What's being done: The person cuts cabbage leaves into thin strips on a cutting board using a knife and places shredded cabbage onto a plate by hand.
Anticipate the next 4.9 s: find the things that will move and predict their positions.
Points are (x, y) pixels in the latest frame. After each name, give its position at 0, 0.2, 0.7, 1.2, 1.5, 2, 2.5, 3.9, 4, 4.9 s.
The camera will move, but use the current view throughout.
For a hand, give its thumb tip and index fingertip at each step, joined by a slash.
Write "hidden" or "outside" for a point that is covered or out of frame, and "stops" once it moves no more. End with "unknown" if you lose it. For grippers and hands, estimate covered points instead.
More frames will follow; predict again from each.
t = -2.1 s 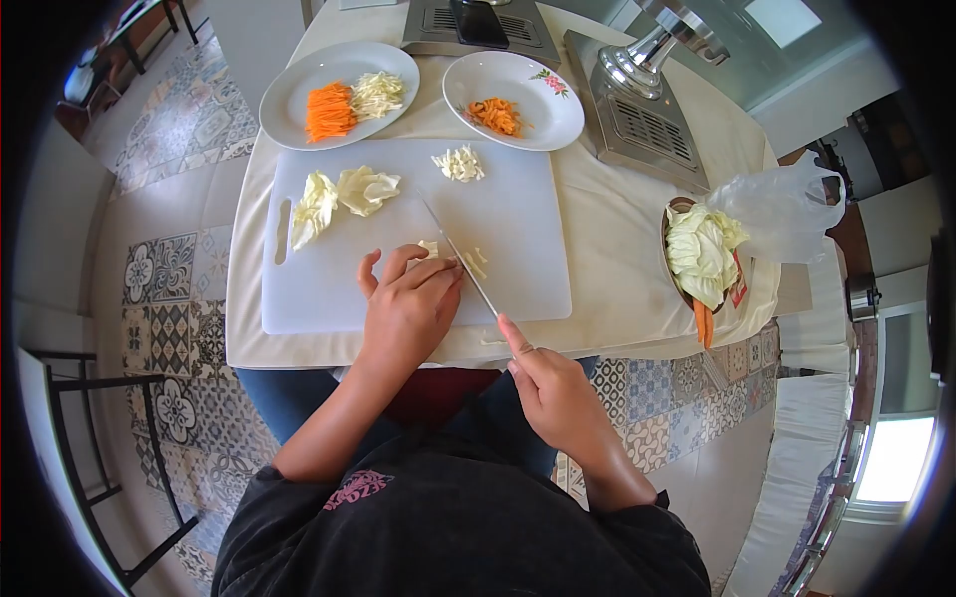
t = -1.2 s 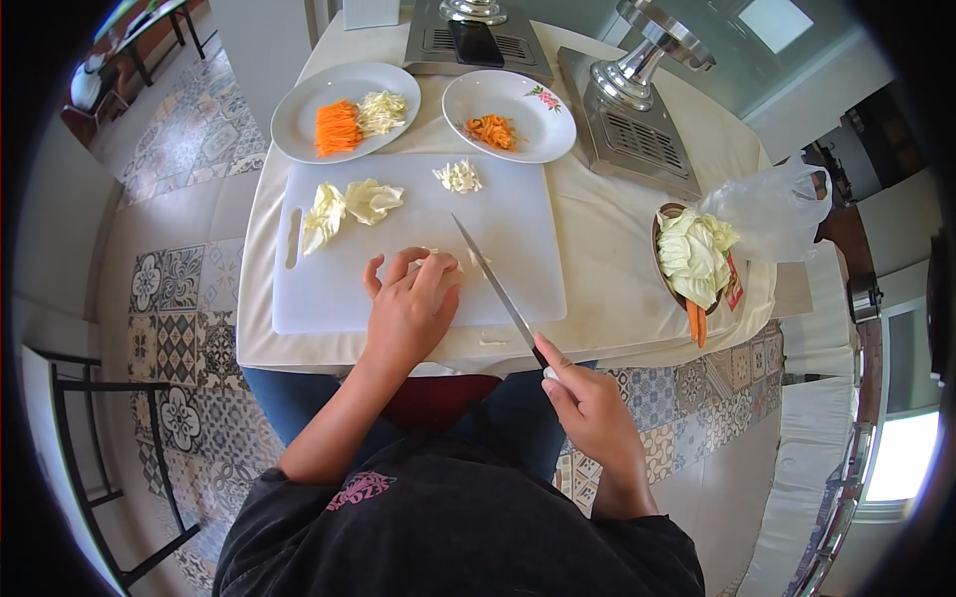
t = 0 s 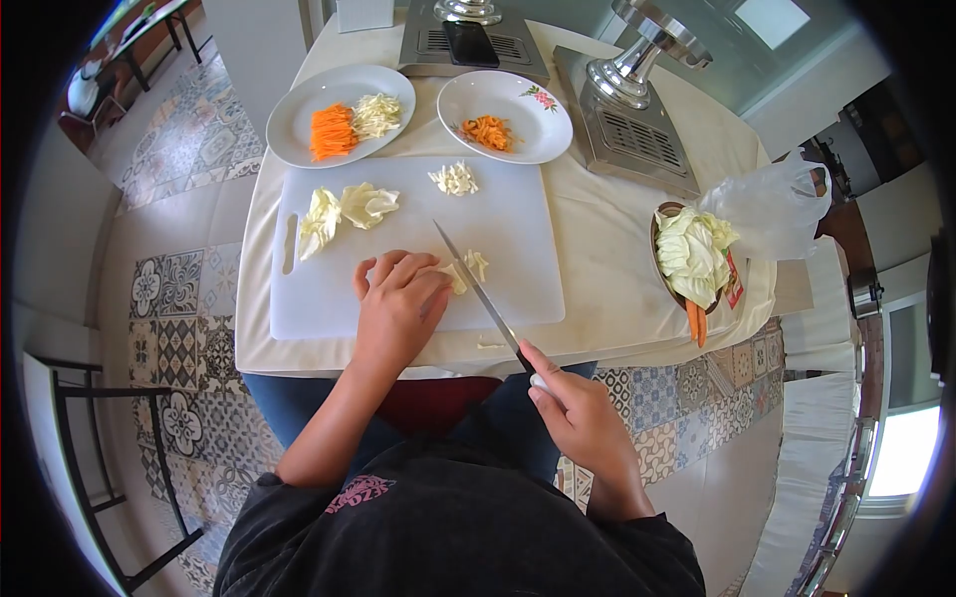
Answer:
kitchen knife with white handle: (497, 318) (489, 319) (485, 318) (493, 331) (483, 317) (467, 296) (499, 310) (506, 327) (506, 326) (483, 302)
right hand: (535, 393)/(527, 338) (525, 389)/(517, 339) (520, 397)/(510, 344) (534, 421)/(521, 361) (524, 403)/(512, 344) (500, 370)/(489, 317) (537, 371)/(543, 321) (539, 380)/(569, 385) (540, 382)/(569, 388) (511, 355)/(536, 358)

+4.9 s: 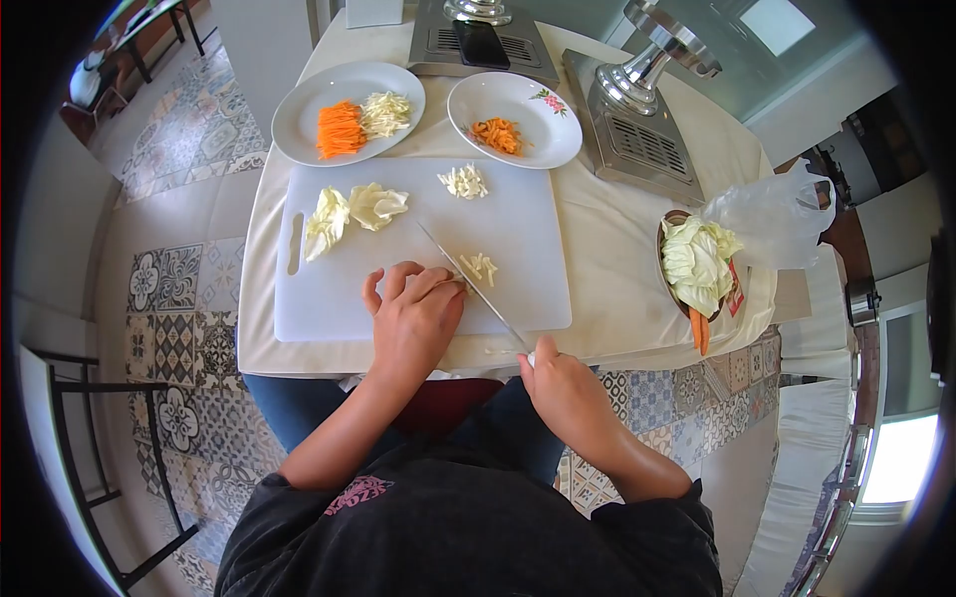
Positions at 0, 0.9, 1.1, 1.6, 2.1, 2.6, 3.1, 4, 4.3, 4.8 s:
kitchen knife with white handle: (491, 307) (503, 321) (506, 324) (516, 330) (515, 333) (488, 309) (520, 336) (504, 332) (508, 339) (482, 312)
right hand: (519, 360)/(543, 364) (535, 371)/(564, 375) (540, 377)/(567, 380) (547, 381)/(574, 381) (549, 384)/(573, 387) (521, 354)/(542, 356) (554, 382)/(576, 384) (538, 385)/(561, 389) (544, 394)/(566, 397) (515, 365)/(535, 367)

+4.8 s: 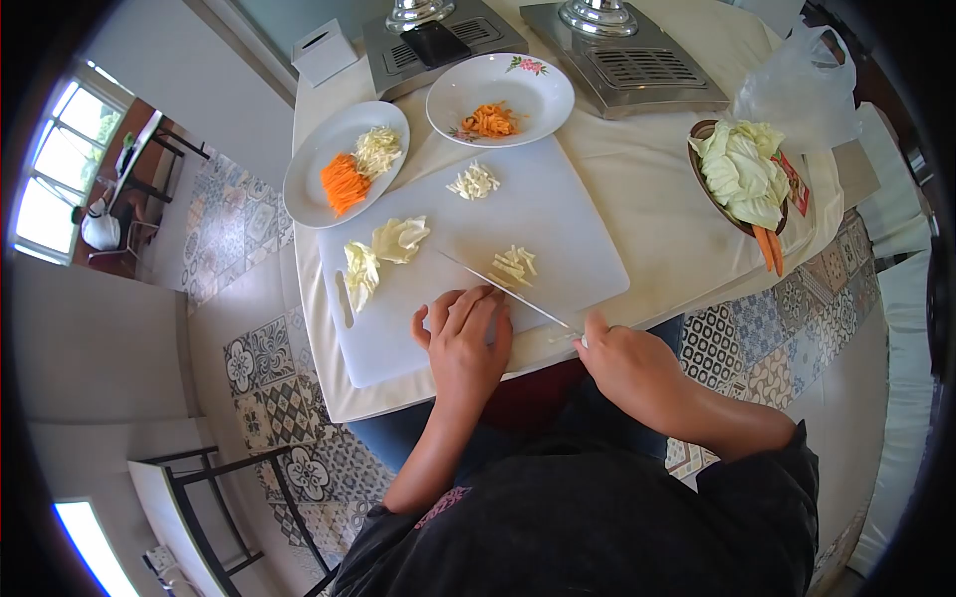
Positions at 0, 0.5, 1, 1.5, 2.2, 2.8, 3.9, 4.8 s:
kitchen knife with white handle: (530, 304) (573, 319) (566, 314) (594, 298) (601, 294) (612, 294) (612, 297) (599, 303)
bunch of thin cabbage strips: (514, 266) (514, 266) (514, 266) (527, 258) (530, 254) (530, 254) (485, 221) (372, 121)
left hand: (498, 314)/(497, 301) (497, 312)/(497, 300) (499, 314)/(498, 297) (519, 300)/(518, 276) (490, 271)/(476, 262) (443, 279)/(434, 254) (485, 227)/(484, 216) (358, 124)/(369, 115)
right hand: (579, 347)/(601, 343) (616, 362)/(642, 357) (612, 359)/(640, 356) (634, 352)/(661, 352) (641, 353)/(665, 355) (645, 353)/(670, 356) (642, 352)/(666, 358) (627, 357)/(654, 364)

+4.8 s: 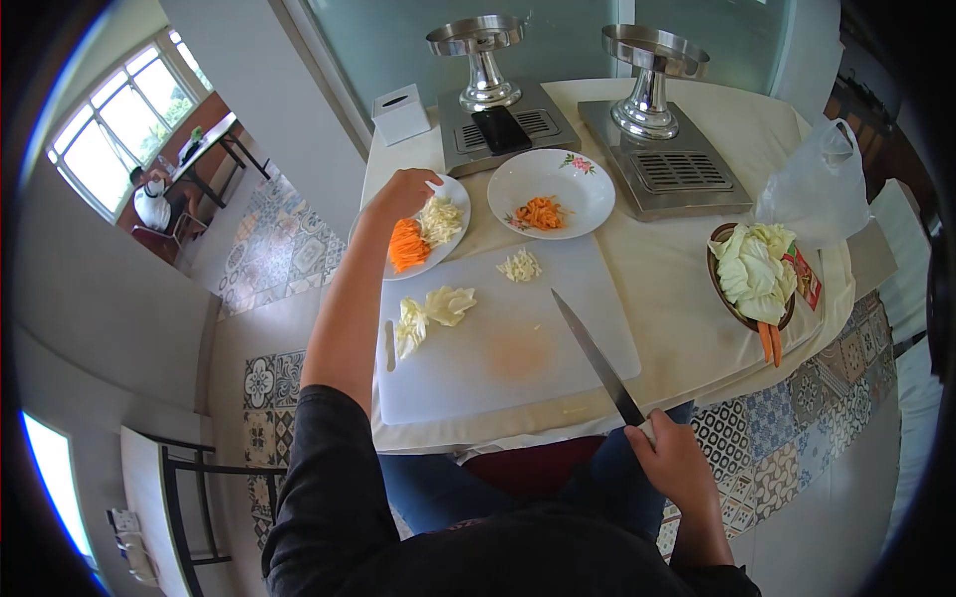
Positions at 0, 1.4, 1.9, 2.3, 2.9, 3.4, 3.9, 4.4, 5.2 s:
kitchen knife with white handle: (611, 382) (614, 386) (617, 384) (618, 376) (631, 380) (613, 368) (610, 364) (596, 372) (601, 374)
left hand: (427, 194)/(437, 187) (428, 191)/(431, 190) (430, 194)/(437, 189) (466, 246)/(463, 241) (532, 330)/(529, 327) (515, 264)/(511, 264) (570, 333)/(571, 317) (518, 267)/(513, 261) (412, 327)/(393, 310)
right hand: (629, 430)/(653, 440) (633, 434)/(655, 443) (635, 434)/(658, 441) (642, 426)/(660, 417) (655, 434)/(677, 417) (642, 420)/(663, 403) (631, 404)/(649, 384) (629, 418)/(648, 397) (627, 424)/(647, 406)

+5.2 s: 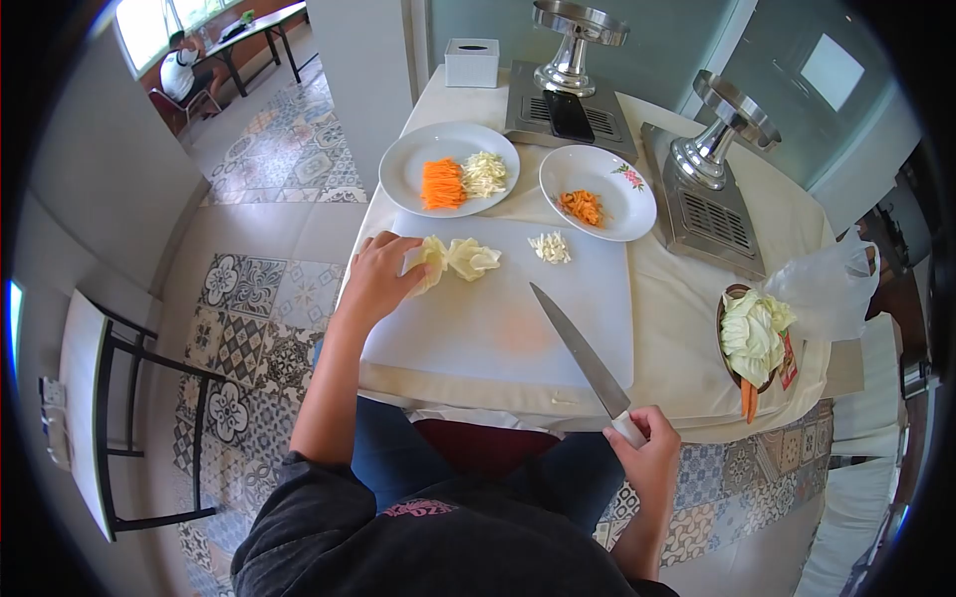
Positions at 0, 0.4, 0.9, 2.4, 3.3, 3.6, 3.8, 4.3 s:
kitchen knife with white handle: (597, 376) (594, 374) (608, 372) (592, 421) (568, 410) (558, 408) (559, 409) (639, 399)
long cabbage leaf: (427, 264) (416, 272) (512, 300) (499, 316) (484, 312) (468, 313) stops
small cabbage stem sliver: hidden hidden hidden hidden hidden (497, 274) (499, 266) (553, 324)
left hand: (428, 268)/(412, 245) (411, 268)/(397, 265) (498, 308)/(496, 272) (473, 320)/(499, 299) (482, 301)/(485, 296) (493, 277)/(494, 274) (493, 268)/(499, 256) (541, 328)/(545, 322)
right hand: (608, 431)/(631, 420) (605, 427)/(626, 417) (612, 426)/(631, 419) (618, 458)/(611, 455) (601, 456)/(599, 433) (590, 439)/(584, 422) (590, 445)/(586, 423) (655, 444)/(649, 428)

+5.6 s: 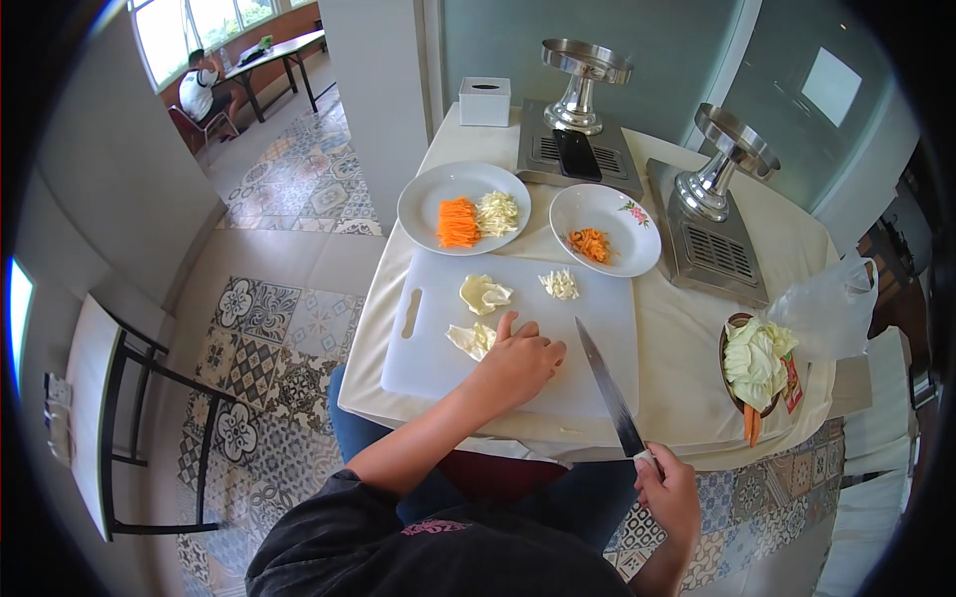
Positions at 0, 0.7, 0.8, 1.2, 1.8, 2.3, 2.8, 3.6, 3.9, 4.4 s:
kitchen knife with white handle: (618, 413) (620, 417) (621, 419) (587, 421) (591, 439) (570, 403) (585, 403) (592, 401) (597, 396) (600, 401)
left hand: (548, 366)/(546, 369) (526, 359)/(529, 355) (524, 361)/(526, 358) (542, 386)/(543, 380) (543, 385)/(542, 380) (537, 386)/(537, 382) (542, 389)/(554, 372) (545, 386)/(561, 371) (545, 388)/(558, 373) (534, 369)/(539, 358)
right hand: (637, 463)/(639, 448) (637, 470)/(642, 452) (636, 470)/(642, 452) (608, 474)/(610, 435) (610, 492)/(612, 447) (600, 467)/(592, 421) (605, 458)/(610, 413) (613, 454)/(615, 414) (616, 446)/(617, 406) (619, 452)/(627, 412)

